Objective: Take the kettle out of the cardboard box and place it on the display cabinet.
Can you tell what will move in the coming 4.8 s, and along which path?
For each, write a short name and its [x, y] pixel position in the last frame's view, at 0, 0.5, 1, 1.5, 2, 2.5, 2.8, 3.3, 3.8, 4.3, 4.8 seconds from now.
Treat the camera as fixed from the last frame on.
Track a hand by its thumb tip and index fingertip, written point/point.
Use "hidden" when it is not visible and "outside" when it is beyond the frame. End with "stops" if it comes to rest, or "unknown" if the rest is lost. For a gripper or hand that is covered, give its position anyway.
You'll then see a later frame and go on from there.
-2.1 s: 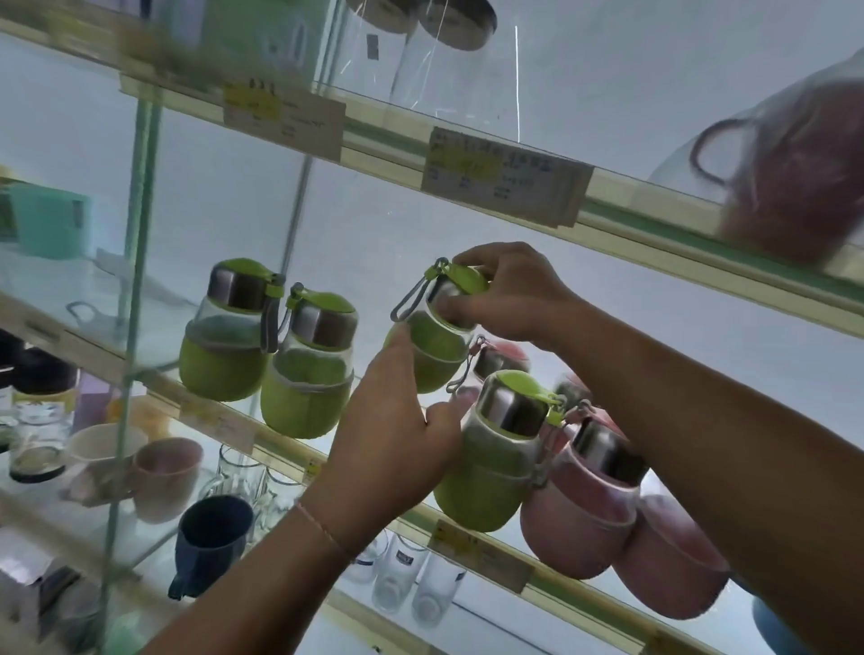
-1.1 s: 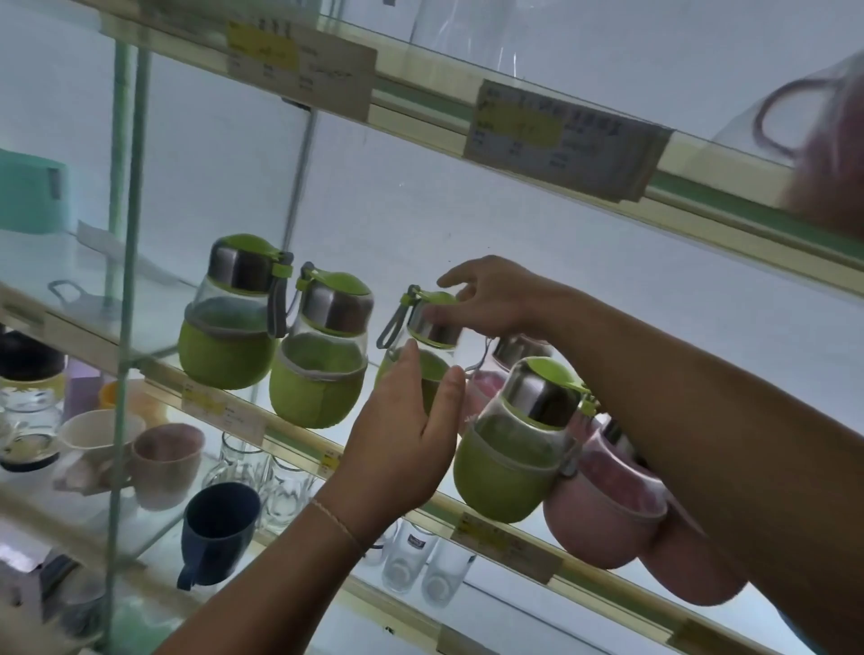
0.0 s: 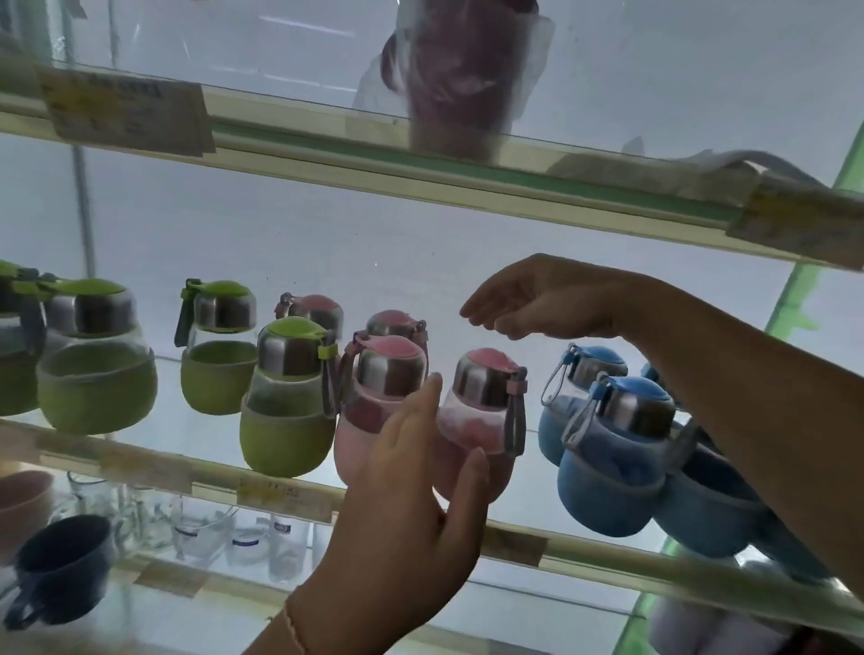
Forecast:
glass bottle with pink sleeve: [479, 421] [480, 425] [498, 428] [502, 419] [509, 399] [503, 392] [507, 393] [510, 394] [513, 396] [496, 405] [496, 405]
left hand: [494, 460]/[455, 362] [507, 499]/[489, 416] [529, 494]/[471, 401] [525, 444]/[453, 366] [524, 424]/[467, 357] [510, 421]/[461, 354] [516, 421]/[468, 354] [518, 427]/[472, 355] [534, 430]/[495, 373] [406, 437]/[404, 416] [382, 467]/[372, 439]
right hand: [499, 329]/[462, 316] [532, 383]/[458, 364] [485, 379]/[516, 370] [486, 371]/[524, 364] [490, 353]/[533, 352] [479, 341]/[530, 344] [487, 346]/[539, 347] [487, 348]/[538, 347] [487, 347]/[529, 349] [365, 331]/[376, 322] [369, 372]/[360, 327]

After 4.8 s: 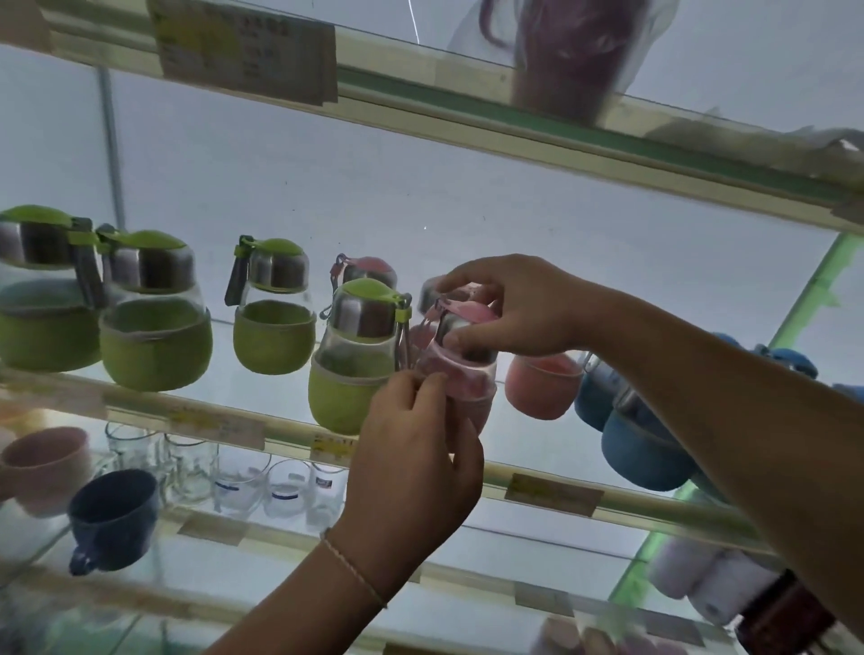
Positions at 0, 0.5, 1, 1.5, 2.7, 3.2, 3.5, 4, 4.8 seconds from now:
glass bottle with pink sleeve: [458, 371] [525, 395] [564, 403] [573, 402] [572, 413] stops
glass bottle with pink sleeve: [435, 311] [435, 311] [435, 311] [435, 311] [435, 311] [449, 337] [464, 348] [469, 350] [470, 344]
left hand: [466, 426]/[456, 399] [550, 430]/[494, 363] [600, 432]/[527, 355] [604, 435]/[533, 360] [488, 386]/[444, 314] [487, 396]/[440, 322] [482, 393]/[433, 318] [477, 385]/[419, 313] [502, 404]/[445, 321]
right hand: [450, 335]/[433, 291] [530, 356]/[504, 313] [577, 365]/[559, 323] [591, 367]/[578, 328] [456, 281]/[440, 272] [447, 277]/[437, 289] [470, 293]/[478, 312] [474, 310]/[487, 302] [454, 298]/[510, 290]

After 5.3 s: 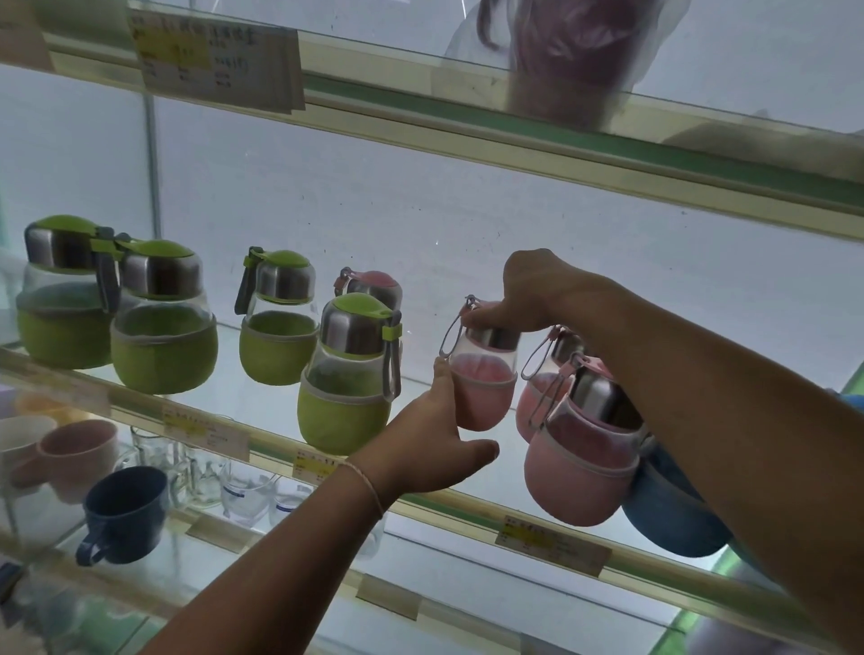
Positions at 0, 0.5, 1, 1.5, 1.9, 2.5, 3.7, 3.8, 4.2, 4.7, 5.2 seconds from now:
glass bottle with pink sleeve: [375, 292] [375, 292] [375, 292] [375, 292] [375, 292] [367, 306] [477, 305] [483, 321] [479, 378] [481, 402] [483, 406]
left hand: [497, 438]/[448, 345] [504, 454]/[456, 349] [501, 447]/[456, 349] [480, 415]/[468, 359] [376, 289]/[375, 241] [290, 257]/[329, 298] [494, 375]/[503, 310] [496, 394]/[494, 325] [488, 434]/[465, 383] [497, 441]/[461, 384] [491, 445]/[443, 374]
right hand: [460, 314]/[520, 304] [465, 319]/[526, 309] [463, 318]/[521, 311] [468, 312]/[529, 321] [402, 260]/[422, 264] [351, 290]/[360, 272] [483, 263]/[497, 222] [489, 281]/[499, 236] [472, 341]/[483, 299] [475, 364]/[485, 328] [474, 362]/[489, 327]

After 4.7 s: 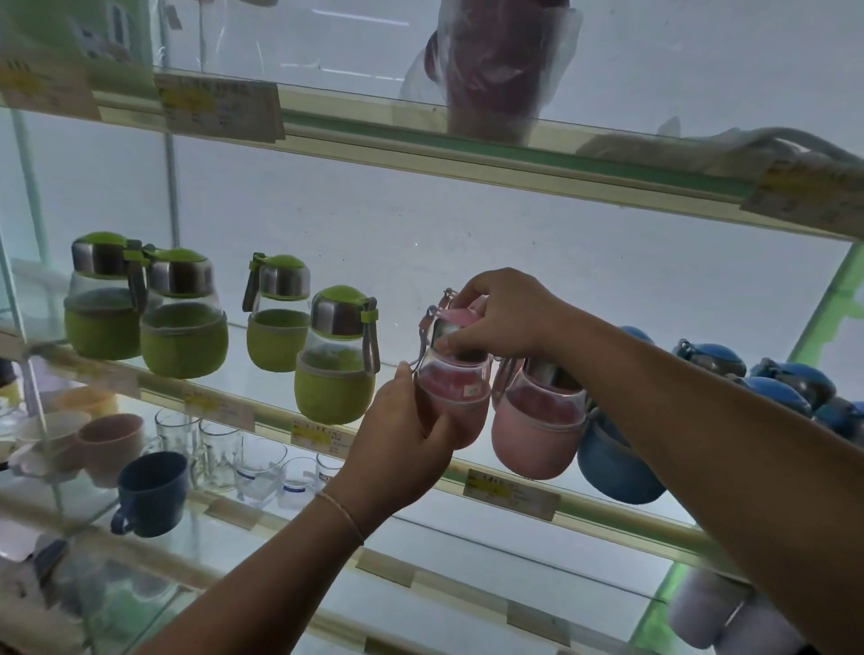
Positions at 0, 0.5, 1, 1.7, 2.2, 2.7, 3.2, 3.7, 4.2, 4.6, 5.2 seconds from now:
glass bottle with green sleeve: [336, 355] [336, 355] [336, 355] [336, 355] [336, 352] [344, 354] [343, 356] [356, 361] [362, 357] [370, 353] [398, 342]
left hand: [457, 402]/[429, 358] [453, 407]/[415, 351] [440, 405]/[400, 340] [318, 346]/[318, 296] [327, 374]/[290, 300] [333, 377]/[282, 308] [313, 382]/[261, 311] [330, 377]/[290, 314] [320, 366]/[268, 300] [341, 372]/[283, 297] [358, 356]/[340, 363]
right hand: [438, 339]/[449, 311] [437, 337]/[454, 310] [435, 336]/[451, 308] [339, 272]/[332, 265] [315, 294]/[313, 286] [374, 310]/[321, 278] [318, 322]/[336, 286] [339, 332]/[352, 299] [329, 317]/[348, 289] [329, 315]/[358, 286] [355, 305]/[396, 287]

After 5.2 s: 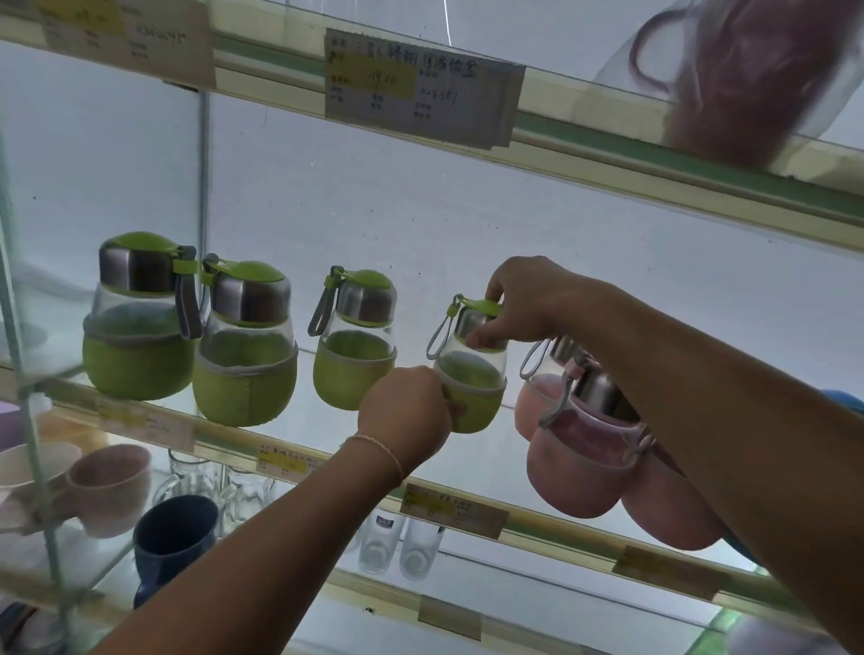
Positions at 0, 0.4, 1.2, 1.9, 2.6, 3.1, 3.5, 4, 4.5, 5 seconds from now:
glass bottle with green sleeve: [356, 340] [356, 340] [356, 340] [356, 340] [357, 339] [384, 368] [446, 400] [480, 409] [488, 410] [487, 410]
left hand: [455, 396]/[430, 402] [462, 391]/[443, 393] [467, 393]/[447, 403] [404, 377]/[391, 335] [381, 404]/[338, 336] [381, 410]/[312, 332] [468, 446]/[371, 339] [495, 453]/[409, 359] [502, 456]/[415, 364] [497, 457]/[400, 370]
right hand: [461, 338]/[497, 314] [471, 339]/[504, 316] [468, 337]/[509, 320] [405, 310]/[386, 245] [342, 293]/[337, 264] [369, 322]/[365, 272] [429, 353]/[440, 305] [469, 363]/[482, 332] [483, 372]/[498, 343] [480, 373]/[499, 346]

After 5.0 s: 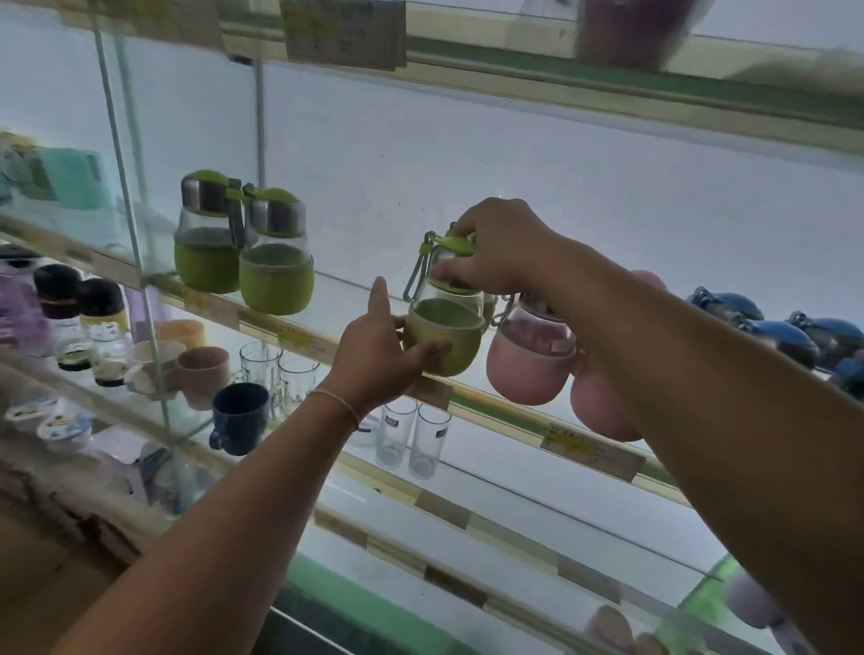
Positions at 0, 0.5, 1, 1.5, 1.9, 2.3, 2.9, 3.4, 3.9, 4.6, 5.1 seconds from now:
glass bottle with green sleeve: [447, 308] [445, 310] [429, 319] stops
glass bottle with green sleeve: [275, 253] [275, 253] [275, 253] [271, 247] [308, 252] [348, 253] [377, 254] [379, 253] [372, 252] [345, 244] [320, 251]
left hand: [448, 343]/[378, 272] [449, 334]/[381, 269] [294, 256]/[272, 220] [265, 271]/[257, 251] [302, 275]/[300, 252] [343, 276]/[347, 256] [378, 291]/[381, 254] [385, 300]/[387, 246] [381, 295]/[384, 255] [350, 262]/[351, 231] [207, 212]/[187, 169]
right hand: [425, 266]/[457, 254] [425, 269]/[463, 246] [317, 212]/[330, 180] [243, 208]/[249, 183] [289, 218]/[291, 190] [334, 227]/[340, 192] [370, 234]/[387, 191] [380, 237]/[400, 197] [387, 241]/[403, 204] [360, 224]/[372, 172] [243, 193]/[208, 155]

